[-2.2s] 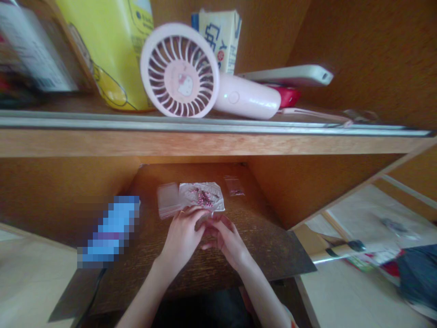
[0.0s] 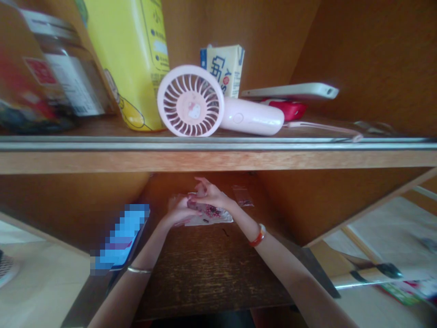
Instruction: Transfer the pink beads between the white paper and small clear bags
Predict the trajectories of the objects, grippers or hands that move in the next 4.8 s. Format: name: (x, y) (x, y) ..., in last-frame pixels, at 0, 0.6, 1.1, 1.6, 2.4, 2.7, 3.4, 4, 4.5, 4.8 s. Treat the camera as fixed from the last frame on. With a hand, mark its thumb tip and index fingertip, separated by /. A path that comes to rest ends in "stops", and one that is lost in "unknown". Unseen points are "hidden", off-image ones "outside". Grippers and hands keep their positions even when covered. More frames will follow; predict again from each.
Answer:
small clear plastic bag: (199, 193) (197, 193) (198, 193) (205, 187) (195, 181) stops
left hand: (202, 212)/(202, 201) (202, 211)/(200, 192) (204, 203)/(196, 189) (200, 197)/(198, 199) (194, 191)/(190, 191) (192, 191)/(190, 191) (195, 191)/(193, 191) (196, 192)/(195, 191) stops
right hand: (193, 199)/(193, 179) (196, 202)/(190, 180) (202, 189)/(199, 181) (205, 184)/(203, 184) (205, 188)/(205, 188) (207, 187)/(206, 187) (204, 190)/(203, 188) (201, 192)/(200, 191) (200, 192)/(199, 192) (198, 194)/(199, 194)

